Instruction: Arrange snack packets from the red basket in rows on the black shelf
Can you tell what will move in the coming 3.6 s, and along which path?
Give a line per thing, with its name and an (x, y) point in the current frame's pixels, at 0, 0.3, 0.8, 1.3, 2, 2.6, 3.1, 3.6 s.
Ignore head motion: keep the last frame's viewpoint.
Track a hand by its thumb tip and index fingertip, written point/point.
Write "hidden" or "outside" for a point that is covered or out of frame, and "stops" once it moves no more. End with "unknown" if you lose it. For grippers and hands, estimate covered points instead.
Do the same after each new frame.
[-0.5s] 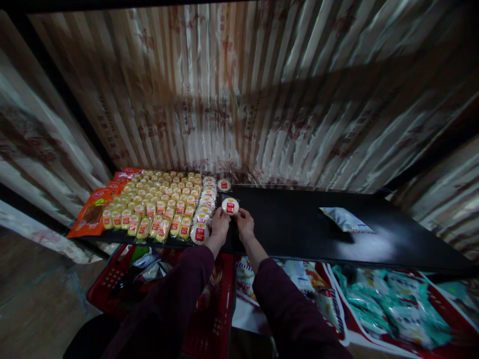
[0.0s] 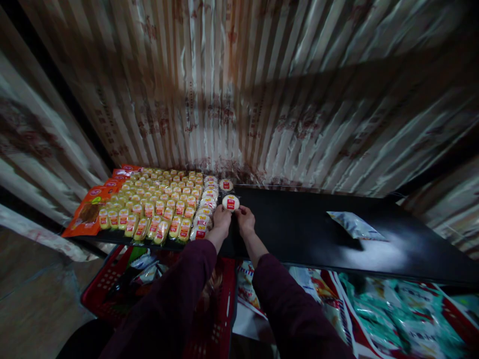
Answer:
round white cake packet with red label: (231, 202) (231, 199) (230, 194) (229, 193) (227, 190) stops
right hand: (237, 210)/(237, 207) (237, 207)/(238, 204) (236, 201)/(238, 199) (235, 199)/(236, 198) (233, 196)/(234, 194) (233, 196)/(234, 193) (232, 196)/(233, 191) (235, 204)/(234, 197)

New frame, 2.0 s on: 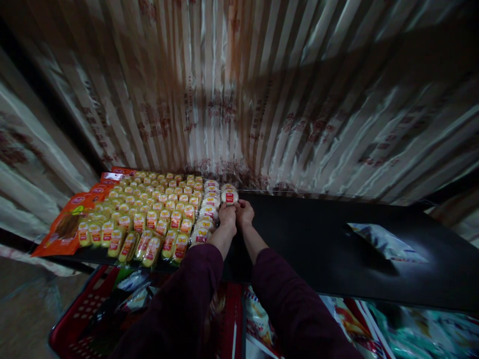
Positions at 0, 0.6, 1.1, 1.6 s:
right hand: (237, 204)/(237, 202) (236, 204)/(237, 200) (236, 204)/(237, 198) (239, 213)/(238, 205)

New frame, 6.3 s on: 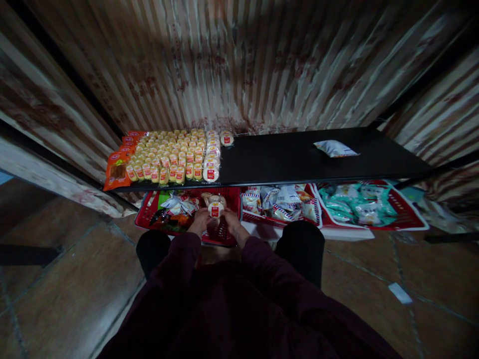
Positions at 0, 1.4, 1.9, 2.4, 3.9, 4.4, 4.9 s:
round white cake packet with red label: (216, 209) (213, 202) (219, 209) (224, 205) (235, 171) (236, 165) (236, 156)
left hand: (212, 213)/(208, 209) (209, 206)/(216, 208) (218, 216)/(213, 210) (220, 213)/(215, 207) (229, 179)/(227, 175) (230, 174)/(231, 169) (233, 167)/(233, 160)

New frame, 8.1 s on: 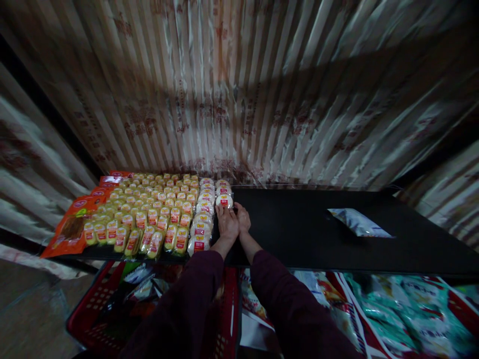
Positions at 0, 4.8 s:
left hand: (230, 211)/(229, 206) (182, 319)/(183, 304)
right hand: (232, 211)/(234, 205) (195, 322)/(197, 313)

